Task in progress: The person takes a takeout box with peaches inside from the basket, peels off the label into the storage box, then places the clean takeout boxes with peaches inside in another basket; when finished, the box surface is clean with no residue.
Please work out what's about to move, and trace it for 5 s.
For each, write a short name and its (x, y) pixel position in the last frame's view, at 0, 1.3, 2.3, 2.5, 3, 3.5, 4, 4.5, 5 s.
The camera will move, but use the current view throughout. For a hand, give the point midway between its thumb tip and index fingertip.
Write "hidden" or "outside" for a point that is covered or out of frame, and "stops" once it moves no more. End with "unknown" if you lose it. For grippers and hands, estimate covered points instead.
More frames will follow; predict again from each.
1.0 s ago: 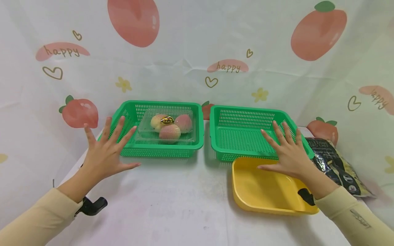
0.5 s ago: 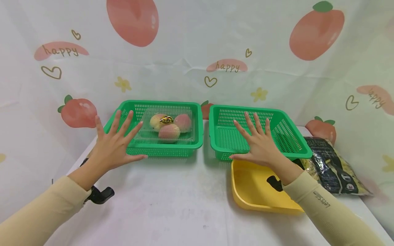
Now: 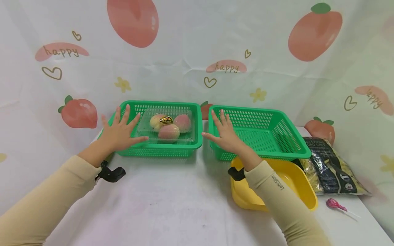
clear plastic takeout box of peaches: (166, 127) (166, 127) (167, 126) (167, 126) (166, 125) (165, 124) (162, 115) (158, 112) (150, 131)
black and gold sticker label: (166, 120) (166, 120) (166, 120) (166, 120) (166, 118) (165, 117) (161, 108) (154, 105) (145, 124)
left hand: (140, 125) (139, 115) (143, 121) (143, 121) (139, 117) (137, 115) (129, 110) (119, 111) (103, 132)
right hand: (206, 122) (195, 131) stops

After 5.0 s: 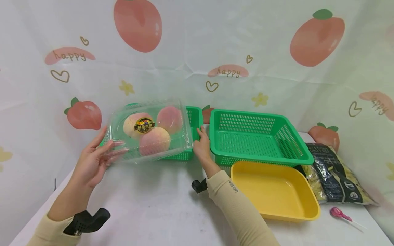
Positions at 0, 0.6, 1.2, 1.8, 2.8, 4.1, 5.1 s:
clear plastic takeout box of peaches: (148, 132) (138, 162) (141, 184) (153, 188) (186, 187) stops
black and gold sticker label: (144, 125) (133, 158) (138, 179) (151, 182) (185, 180) stops
left hand: (105, 133) (89, 167) (95, 183) (113, 185) (149, 181) (170, 169) unknown
right hand: (196, 135) (196, 135) (196, 135) (189, 131) (180, 175) stops

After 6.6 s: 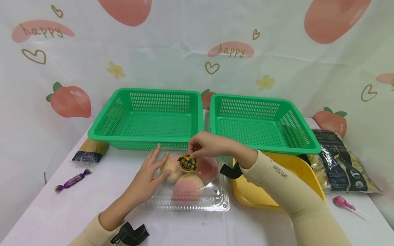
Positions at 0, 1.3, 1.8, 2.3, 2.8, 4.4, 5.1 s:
black and gold sticker label: (187, 163) (251, 163) (261, 171) (263, 177) (265, 179) stops
right hand: (189, 158) (255, 161) (265, 168) (266, 173) (264, 174) (296, 116) unknown

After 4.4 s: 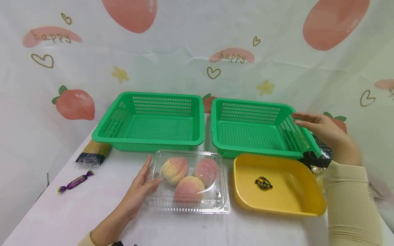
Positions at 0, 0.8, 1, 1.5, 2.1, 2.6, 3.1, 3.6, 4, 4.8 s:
clear plastic takeout box of peaches: (188, 182) (188, 182) (188, 182) (188, 182) (190, 183) (185, 187) (184, 185) (195, 167) (216, 148) (238, 128)
left hand: (152, 166) (150, 168) (150, 168) (152, 167) (155, 170) (149, 177) (138, 176) (149, 154) (171, 137) (200, 118)

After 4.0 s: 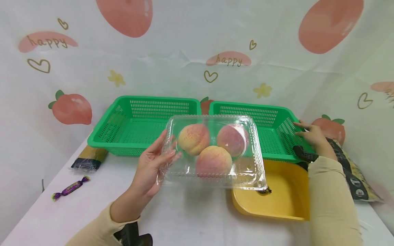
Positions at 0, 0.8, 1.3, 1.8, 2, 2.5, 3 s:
clear plastic takeout box of peaches: (212, 152) (234, 131) (243, 124) (248, 124) (248, 125) (243, 128) (249, 129)
left hand: (167, 141) (196, 122) (209, 114) (217, 113) (220, 114) (225, 116) (228, 117)

